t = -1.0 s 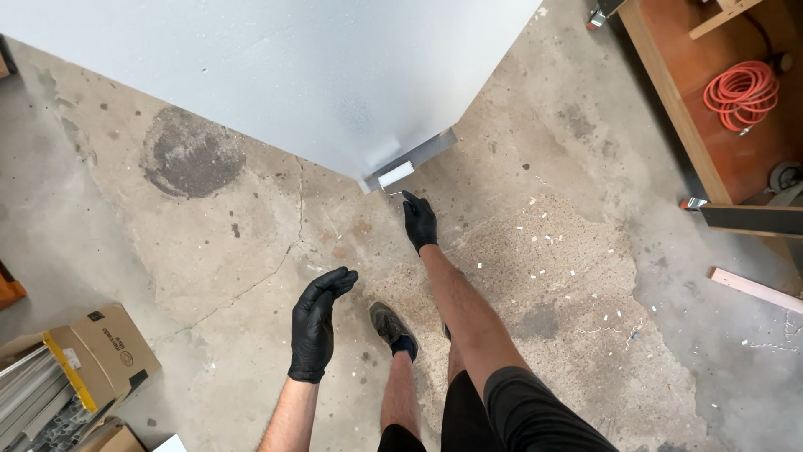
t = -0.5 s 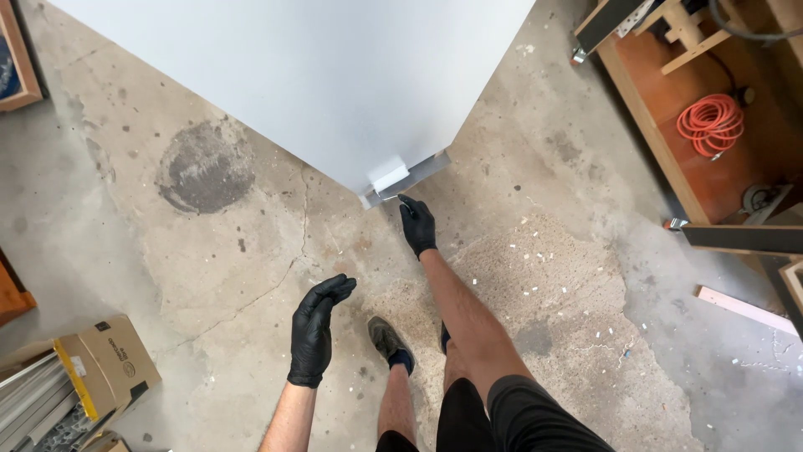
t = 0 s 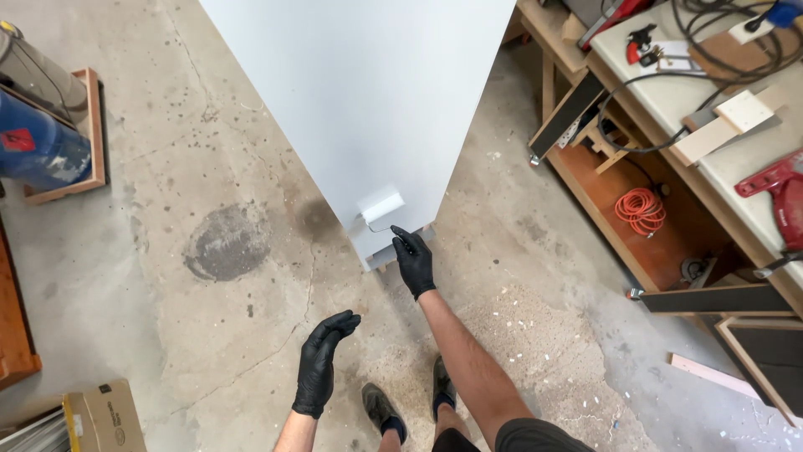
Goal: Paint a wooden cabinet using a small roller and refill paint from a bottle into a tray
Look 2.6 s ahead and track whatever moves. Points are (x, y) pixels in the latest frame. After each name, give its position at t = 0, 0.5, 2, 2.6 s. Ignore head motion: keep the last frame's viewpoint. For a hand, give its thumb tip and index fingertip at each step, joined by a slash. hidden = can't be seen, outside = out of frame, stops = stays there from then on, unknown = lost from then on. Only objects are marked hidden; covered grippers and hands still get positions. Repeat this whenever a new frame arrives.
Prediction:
small white paint roller: (383, 211) (368, 146) (403, 188) (401, 242)
left hand: (337, 330)/(349, 314) (312, 344)/(327, 321) (332, 311)/(343, 292) (359, 295)/(367, 283)
right hand: (396, 239)/(393, 227) (380, 199)/(378, 179) (409, 217)/(410, 202) (408, 259)/(407, 252)

